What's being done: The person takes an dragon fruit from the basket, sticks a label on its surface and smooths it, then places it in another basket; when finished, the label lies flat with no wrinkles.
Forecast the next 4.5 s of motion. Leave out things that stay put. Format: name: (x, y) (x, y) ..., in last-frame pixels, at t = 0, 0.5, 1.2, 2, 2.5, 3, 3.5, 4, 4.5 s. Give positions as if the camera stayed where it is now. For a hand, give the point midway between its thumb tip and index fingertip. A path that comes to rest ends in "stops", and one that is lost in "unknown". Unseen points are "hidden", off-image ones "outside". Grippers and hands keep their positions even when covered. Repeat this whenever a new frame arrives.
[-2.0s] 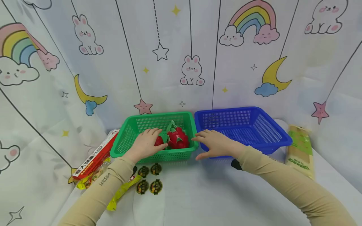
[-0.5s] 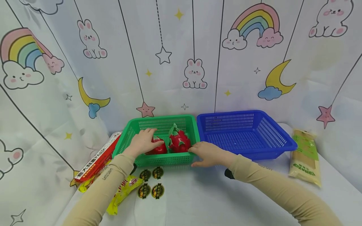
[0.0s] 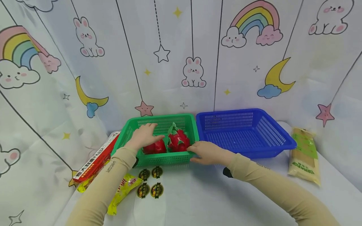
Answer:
left hand: (161, 131) (162, 127) (163, 125) (164, 130) (165, 140) (166, 147) (165, 146) (162, 145) (160, 139)

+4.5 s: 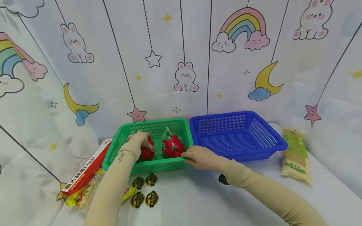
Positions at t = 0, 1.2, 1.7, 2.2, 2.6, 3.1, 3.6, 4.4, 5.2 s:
red dragon fruit: (147, 151) (149, 144) (154, 147) (159, 151) (165, 156) (171, 163) (174, 173) (182, 189) (187, 200)
left hand: (153, 145) (158, 137) (163, 140) (167, 145) (173, 150) (181, 159) (183, 169) (191, 188) (197, 203)
right hand: (184, 162) (184, 161) (185, 161) (185, 161) (185, 160) (186, 162) (191, 164) (199, 169) (201, 177)

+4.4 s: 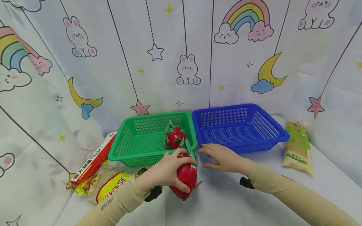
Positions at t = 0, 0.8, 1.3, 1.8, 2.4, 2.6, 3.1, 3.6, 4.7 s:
red dragon fruit: (184, 178) (190, 189) (192, 193) (192, 193) (192, 192) (192, 191) (192, 192) (194, 190) (198, 190)
left hand: (194, 178) (199, 192) (201, 197) (203, 197) (202, 196) (203, 196) (204, 193) (206, 187) (200, 178)
right hand: (202, 160) (204, 168) (204, 173) (204, 178) (203, 181) (202, 181) (203, 181) (204, 181) (208, 184)

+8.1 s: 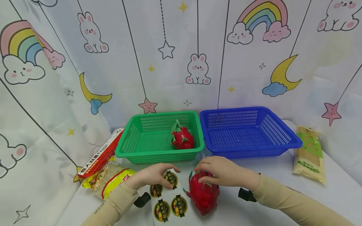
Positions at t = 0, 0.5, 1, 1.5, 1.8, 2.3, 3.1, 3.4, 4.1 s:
white sticker backing sheet: (170, 210) (192, 202) (201, 197) (200, 195) stops
round black and gold label: (179, 206) (192, 190) (197, 182) (198, 180) stops
left hand: (178, 181) (182, 171) (185, 166) (187, 162) (188, 161) (189, 159) (187, 159) stops

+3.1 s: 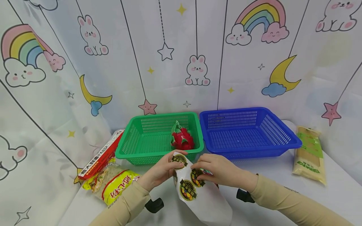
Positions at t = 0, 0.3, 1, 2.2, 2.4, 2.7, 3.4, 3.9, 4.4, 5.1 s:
white sticker backing sheet: (200, 194) (201, 194) (200, 194) (200, 196) (199, 196) (194, 199) (169, 209) (163, 202) stops
left hand: (187, 160) (186, 160) (185, 161) (182, 163) (182, 164) (180, 166) (175, 184) (173, 176) (172, 171) (171, 171)

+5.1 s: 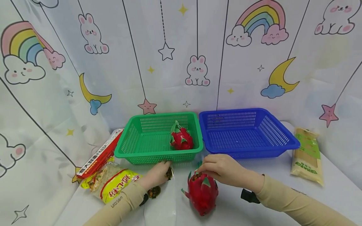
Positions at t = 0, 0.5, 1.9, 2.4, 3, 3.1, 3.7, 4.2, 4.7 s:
red dragon fruit: (203, 193) (203, 193) (203, 193) (203, 193) (210, 193) (211, 194) (211, 193) (210, 191) (207, 187)
white sticker backing sheet: (161, 200) (161, 200) (162, 183) stops
round black and gold label: (196, 176) (197, 176) (199, 174) (201, 173) (202, 172) (202, 172) (203, 173) (205, 171) (205, 169)
left hand: (170, 170) (171, 172) (193, 174) (199, 178) (201, 178) (202, 179) (202, 178) (201, 179) (199, 175)
right hand: (202, 174) (202, 175) (204, 173) (205, 173) (206, 174) (206, 173) (206, 173) (207, 171) (207, 168)

